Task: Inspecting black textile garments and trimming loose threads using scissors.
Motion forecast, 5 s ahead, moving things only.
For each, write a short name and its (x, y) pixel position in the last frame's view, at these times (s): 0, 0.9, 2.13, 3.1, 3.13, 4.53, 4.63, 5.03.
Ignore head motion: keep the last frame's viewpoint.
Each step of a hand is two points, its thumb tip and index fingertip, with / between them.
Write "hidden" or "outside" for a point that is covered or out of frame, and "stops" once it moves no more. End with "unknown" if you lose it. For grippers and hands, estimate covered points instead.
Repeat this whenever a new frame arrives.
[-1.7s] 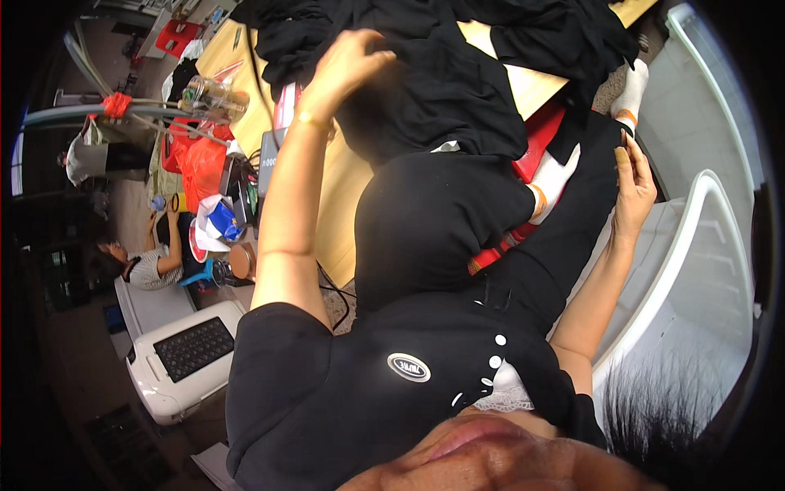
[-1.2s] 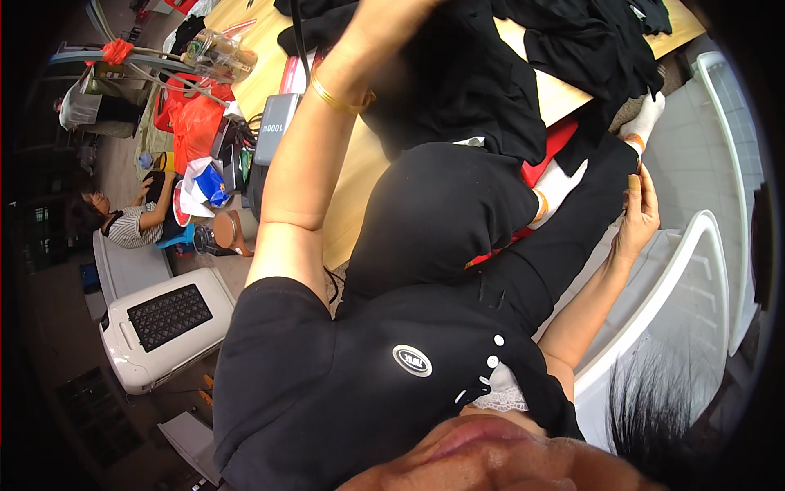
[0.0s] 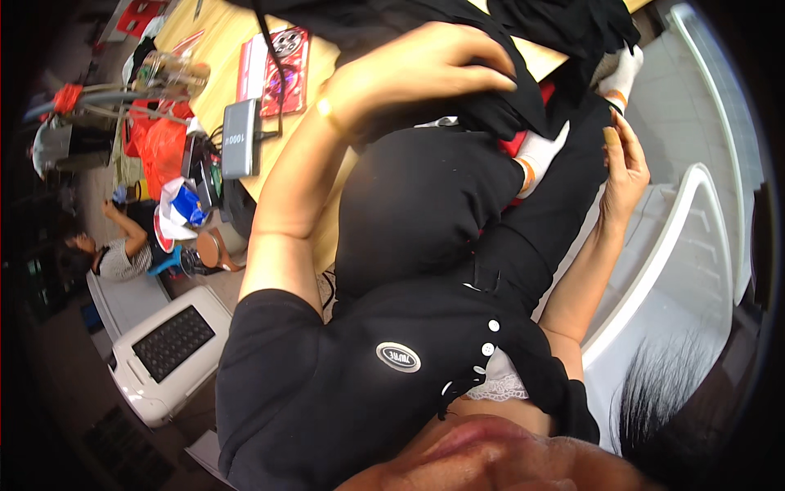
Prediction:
small black thread snips: (614, 125) (465, 53) (701, 205) (610, 116) (600, 112) (567, 92) (552, 103) (543, 99)
black long-sleeved garment: (454, 80) (417, 69) (541, 70) (476, 88) (476, 91) (499, 110) (490, 111) (491, 115)
left hand: (505, 85)/(507, 74) outside (509, 74)/(483, 7) (489, 60)/(499, 59) (487, 58)/(496, 60) (497, 59)/(508, 37) (484, 66)/(512, 26) (500, 67)/(514, 24)
right hand: (610, 132)/(617, 115) (456, 59)/(465, 46) (686, 182)/(678, 193) (603, 114)/(612, 97) (593, 109)/(603, 90) (543, 97)/(546, 58) (535, 108)/(539, 63) (529, 106)/(527, 63)

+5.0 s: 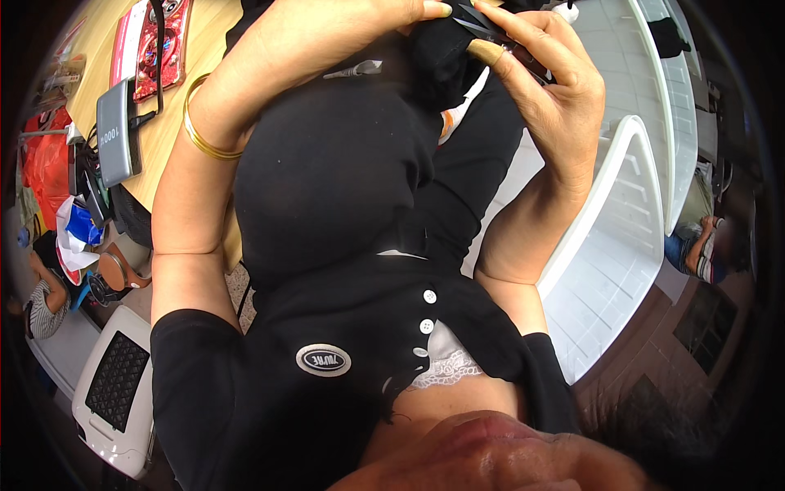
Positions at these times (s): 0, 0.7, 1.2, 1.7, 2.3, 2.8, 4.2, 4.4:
small black thread snips: (500, 39) (547, 34) (537, 20) (481, 57) (481, 54) (483, 63) (681, 181) (645, 154)
black long-sleeved garment: (429, 55) (440, 53) (434, 58) (425, 58) (418, 62) (418, 67) hidden outside
left hand: outside outside (452, 9)/(463, 1) outside stops
right hand: (479, 46)/outside (504, 27)/(507, 8) (519, 9)/outside (469, 63)/(480, 32) (469, 57)/(484, 26) (465, 56)/(484, 29) (685, 167)/(690, 122) (648, 133)/(656, 102)

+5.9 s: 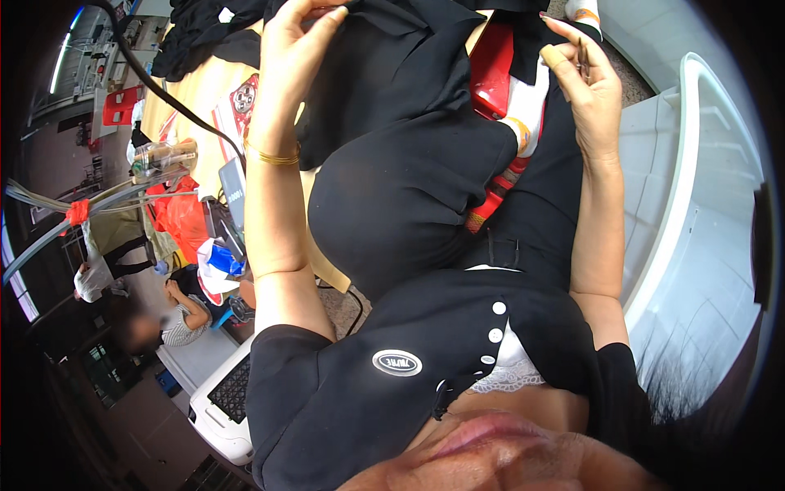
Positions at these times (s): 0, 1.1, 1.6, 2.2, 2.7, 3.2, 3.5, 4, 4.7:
small black thread snips: (581, 64) (519, 35) (476, 69) (492, 63) (541, 41) (433, 62) (426, 68) (432, 44) (455, 32)
black long-sleeved garment: (386, 68) (478, 73) (455, 81) (462, 80) (459, 74) (415, 88) (413, 89) (414, 86) (402, 89)
left hand: (336, 16)/outside (404, 53)/(423, 53) (404, 54)/(421, 59) (403, 62)/(421, 63) (379, 64)/(393, 58) (376, 55)/(395, 54) (375, 57)/(393, 56) (375, 50)/(392, 48) (358, 41)/(371, 47)
right hand: (550, 49)/(550, 21) (496, 46)/(495, 25) (466, 80)/(453, 50) (472, 86)/(465, 65) (507, 59)/(512, 46) (423, 72)/(399, 38) (415, 76)/(393, 45) (419, 60)/(411, 32) (425, 42)/(419, 13)

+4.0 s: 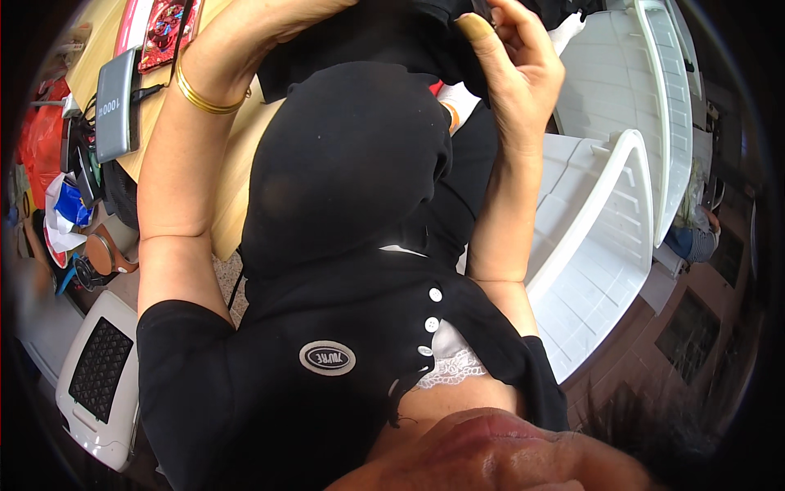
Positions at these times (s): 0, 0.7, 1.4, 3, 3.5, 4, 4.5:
small black thread snips: (487, 15) (503, 17) hidden (647, 192) (619, 150) (596, 134) (548, 109)
black long-sleeved garment: (386, 34) (374, 31) (351, 33) outside outside outside hidden
right hand: (459, 18)/outside (466, 5)/outside outside (669, 194)/(674, 160) (632, 143)/(631, 114) (609, 127)/(607, 102) (570, 100)/(545, 62)

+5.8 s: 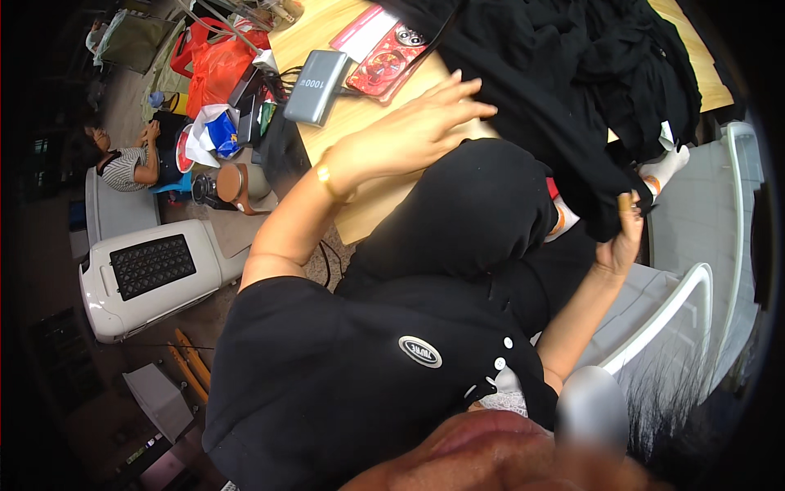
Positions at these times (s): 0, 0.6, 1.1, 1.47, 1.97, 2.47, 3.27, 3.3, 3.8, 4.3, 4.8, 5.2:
small black thread snips: hidden (697, 245) (699, 268) (695, 267) (690, 265) (658, 243) (659, 253) (656, 250) (641, 232) (644, 230) (631, 207) (616, 197)
black long-sleeved garment: (540, 98) (594, 123) (600, 129) (588, 121) (565, 107) (546, 82) (541, 106) (535, 106) (535, 106) (551, 114) (531, 116) (516, 112)
phone in red patterned case: (386, 56) (425, 47) (435, 31) (403, 13) (359, 15) (322, 20) stops
left hand: (462, 135)/(480, 103) (431, 78)/(421, 33) (426, 54)/(429, 11) (415, 28)/(402, 1) outside outside outside outside (465, 77)/(481, 28) (481, 58)/(485, 46) (457, 64)/(450, 30) (440, 65)/(439, 50)
right hand: (624, 200)/(624, 180) (698, 246)/(696, 218) (700, 266)/(700, 243) unknown

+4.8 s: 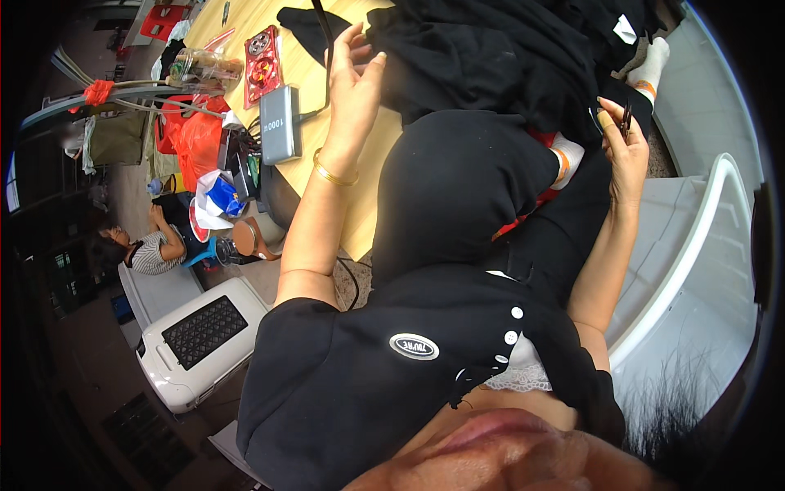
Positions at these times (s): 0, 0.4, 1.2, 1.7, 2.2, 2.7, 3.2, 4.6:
small black thread snips: (624, 120) (603, 116) (583, 105) (570, 109) (652, 126) (621, 112) (598, 100) (665, 143)
black long-sleeved garment: (478, 71) (466, 73) (497, 67) (487, 57) (530, 61) (539, 70) (529, 97) (575, 107)
left hand: (386, 54)/(365, 26) (374, 62)/(370, 48) (444, 27)/(447, 1) (452, 69)/(461, 56) (553, 31)/(565, 7) (538, 51)/(545, 19) (549, 66)/(556, 35) (573, 70)/(581, 67)
right hand: (602, 116)/(601, 102) (577, 116)/(575, 98) (548, 103)/(545, 85) (541, 107)/(537, 93) (620, 103)/(626, 80) (591, 98)/(596, 77) (572, 77)/(586, 74) (649, 131)/(654, 118)

